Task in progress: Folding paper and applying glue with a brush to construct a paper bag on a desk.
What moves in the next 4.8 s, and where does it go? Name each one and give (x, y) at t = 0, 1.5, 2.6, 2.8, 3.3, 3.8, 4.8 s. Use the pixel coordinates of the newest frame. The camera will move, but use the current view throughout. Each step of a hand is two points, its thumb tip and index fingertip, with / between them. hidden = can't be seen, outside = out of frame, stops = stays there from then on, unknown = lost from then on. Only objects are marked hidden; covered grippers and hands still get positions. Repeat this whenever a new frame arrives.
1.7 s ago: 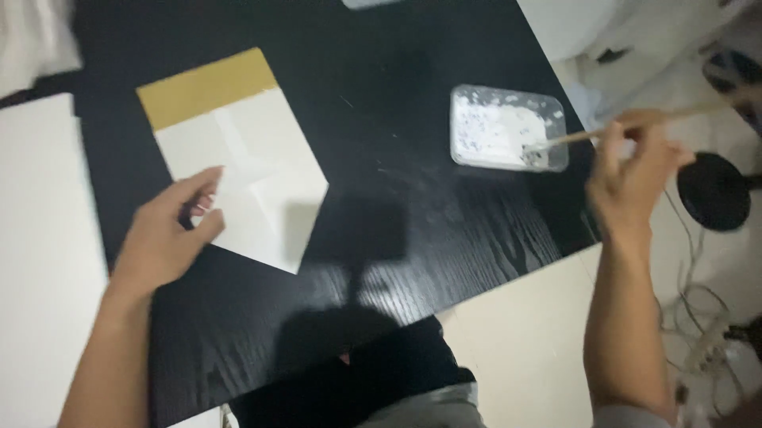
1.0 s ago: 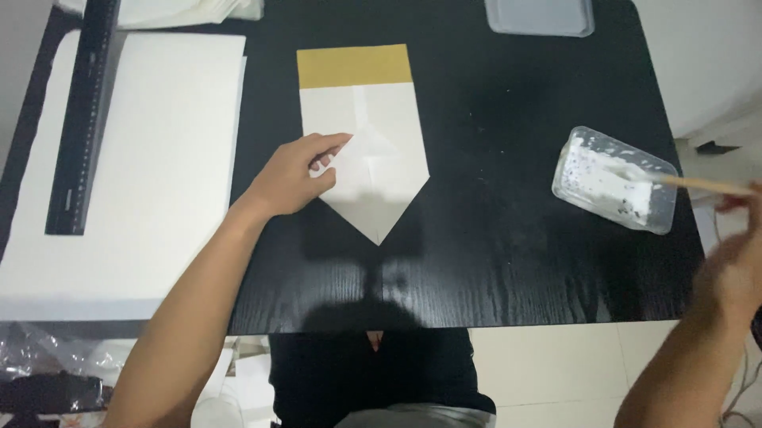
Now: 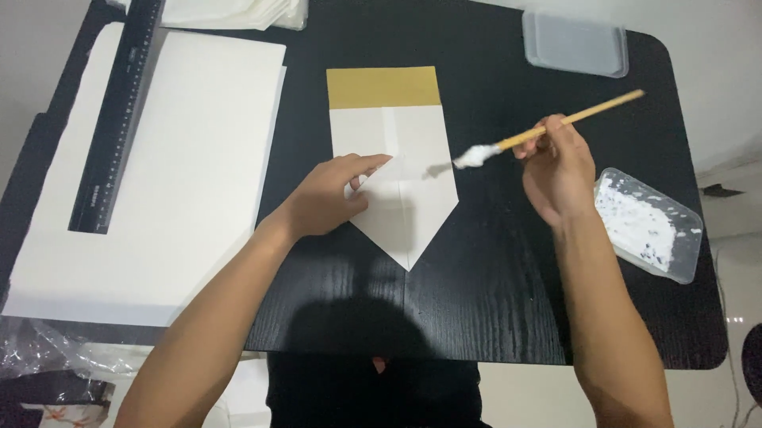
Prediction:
long wooden glue brush: (551, 126) outside outside outside outside outside (631, 171)
right hand: (552, 118)/(537, 129) (761, 253)/(752, 256) (744, 242)/(730, 250) (757, 237)/(740, 243) (748, 257)/(734, 265) outside (637, 160)/(621, 171)

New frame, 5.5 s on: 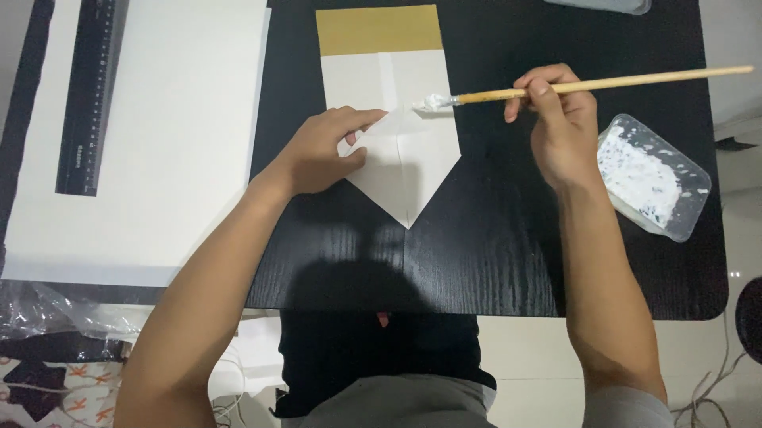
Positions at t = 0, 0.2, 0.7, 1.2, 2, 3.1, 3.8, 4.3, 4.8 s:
long wooden glue brush: (583, 86) (567, 85) (575, 80) (599, 89) (589, 53) (575, 67) (578, 70) (578, 79) (580, 79)
left hand: (362, 149)/(386, 114) (362, 148)/(386, 113) (361, 155)/(392, 107) (368, 154)/(389, 107) (375, 140)/(403, 105) stops
right hand: (534, 82)/(521, 87) (530, 87)/(518, 89) (533, 82)/(527, 93) (550, 85)/(543, 93) (527, 73)/(525, 73) (512, 86)/(512, 80) (510, 91)/(511, 89) (511, 89)/(512, 80) (510, 92)/(509, 87)

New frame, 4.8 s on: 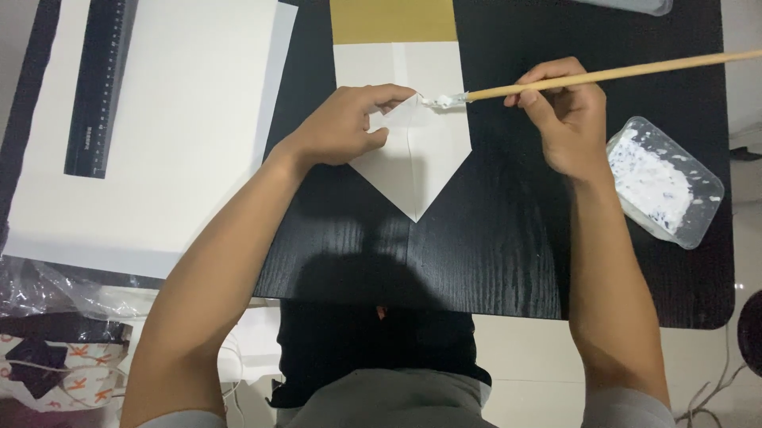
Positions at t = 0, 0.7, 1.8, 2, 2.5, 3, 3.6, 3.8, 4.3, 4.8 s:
long wooden glue brush: (595, 77) (753, 133) (761, 132) outside outside (755, 160) (742, 122) (643, 86) (571, 65) (586, 66)
left hand: (383, 129)/(416, 98) (386, 127)/(412, 97) (380, 130)/(398, 99) (380, 129)/(402, 105) (381, 129)/(401, 105) (381, 128)/(398, 105) (381, 129)/(404, 97) stops
right hand: (523, 89)/(522, 84) (728, 119)/(735, 123) (737, 128)/(735, 128) outside (735, 160)/(741, 159) (716, 166)/(709, 159) (731, 114)/(727, 117) (660, 73)/(657, 74) (533, 70)/(529, 69) (520, 77)/(517, 78)

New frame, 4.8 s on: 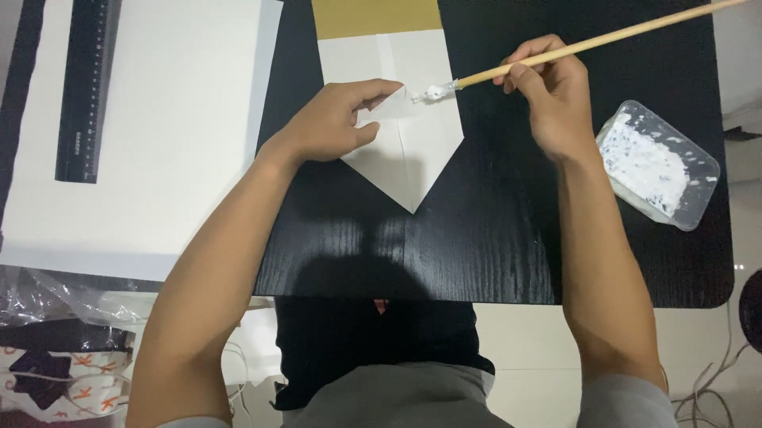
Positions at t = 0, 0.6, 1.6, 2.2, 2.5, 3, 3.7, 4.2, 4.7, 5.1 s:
long wooden glue brush: (577, 48) (587, 52) (586, 50) (584, 55) (587, 56) (606, 62) (596, 66) (732, 162) (743, 251) (719, 256)
left hand: (376, 123)/(402, 88) (375, 122)/(399, 89) (375, 124)/(398, 86) (375, 122)/(399, 81) (375, 123)/(399, 83) (372, 122)/(402, 84) (375, 127)/(403, 90) (372, 131)/(391, 91) (369, 130)/(375, 105) (357, 132)/(364, 111)
right hand: (512, 62)/(509, 64) (521, 66)/(519, 66) (511, 70)/(509, 69) (510, 66)/(510, 65) (510, 75)/(509, 73) (514, 84)/(512, 79) (509, 77)/(507, 72) (736, 171)/(729, 164) (707, 229)/(725, 227) (671, 255)/(712, 231)

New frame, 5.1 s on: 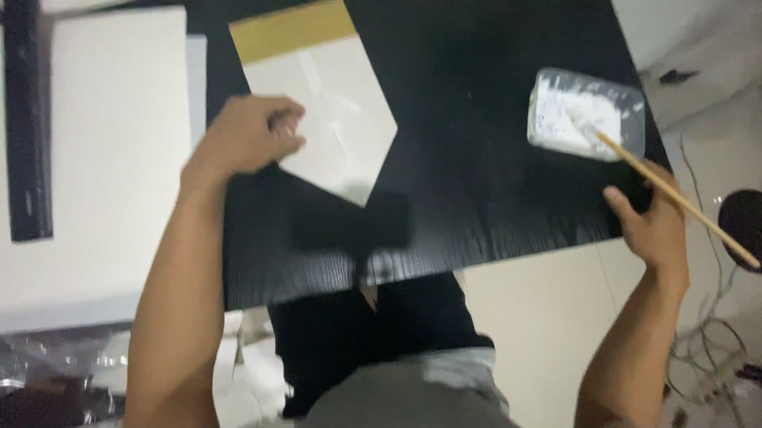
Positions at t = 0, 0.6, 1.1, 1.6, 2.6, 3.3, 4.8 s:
left hand: (299, 143)/(302, 124) (302, 140)/(309, 115) (313, 137)/(326, 120) (320, 141)/(325, 144) (322, 151)/(320, 159) (324, 152)/(320, 155) (297, 174)/(313, 171)
right hand: (611, 195)/(640, 165) (421, 152)/(419, 134) (368, 130)/(353, 111) (374, 150)/(365, 150) (386, 164)/(363, 162) (383, 147)/(366, 142) (385, 158)/(359, 141)

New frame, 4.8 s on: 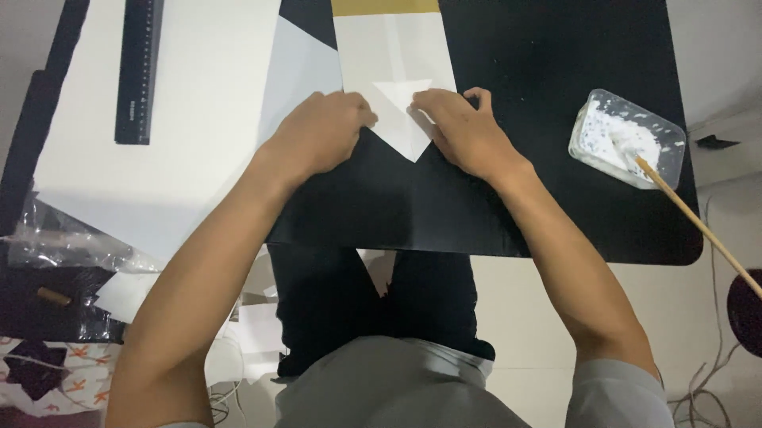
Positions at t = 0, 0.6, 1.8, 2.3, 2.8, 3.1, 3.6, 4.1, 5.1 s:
white folded paper bag with mustard band: (395, 62) (395, 66) (390, 53) (390, 53) (397, 58) (399, 62) (401, 64) (406, 109) (400, 161)
stack of white paper sheets: (173, 107) (174, 99) (188, 91) (182, 89) (191, 99) stops
black ruler: (139, 59) (139, 59) (129, 34) (136, 51) (157, 64) stops
left hand: (355, 123)/(367, 126) (316, 105)/(290, 60) (80, 44)/(78, 68) (153, 77)/(67, 26) (241, 93)/(237, 65) (381, 176)/(390, 149) (389, 181)/(406, 163) (396, 226)/(399, 196) (413, 250)/(419, 238)
right hand: (436, 128)/(416, 107) (441, 134)/(423, 97) (262, 192)/(238, 130) (296, 189)/(284, 124) (443, 138)/(432, 127) (435, 159)/(428, 154) (429, 172)/(424, 165) (446, 217)/(435, 198) (439, 252)/(443, 231)

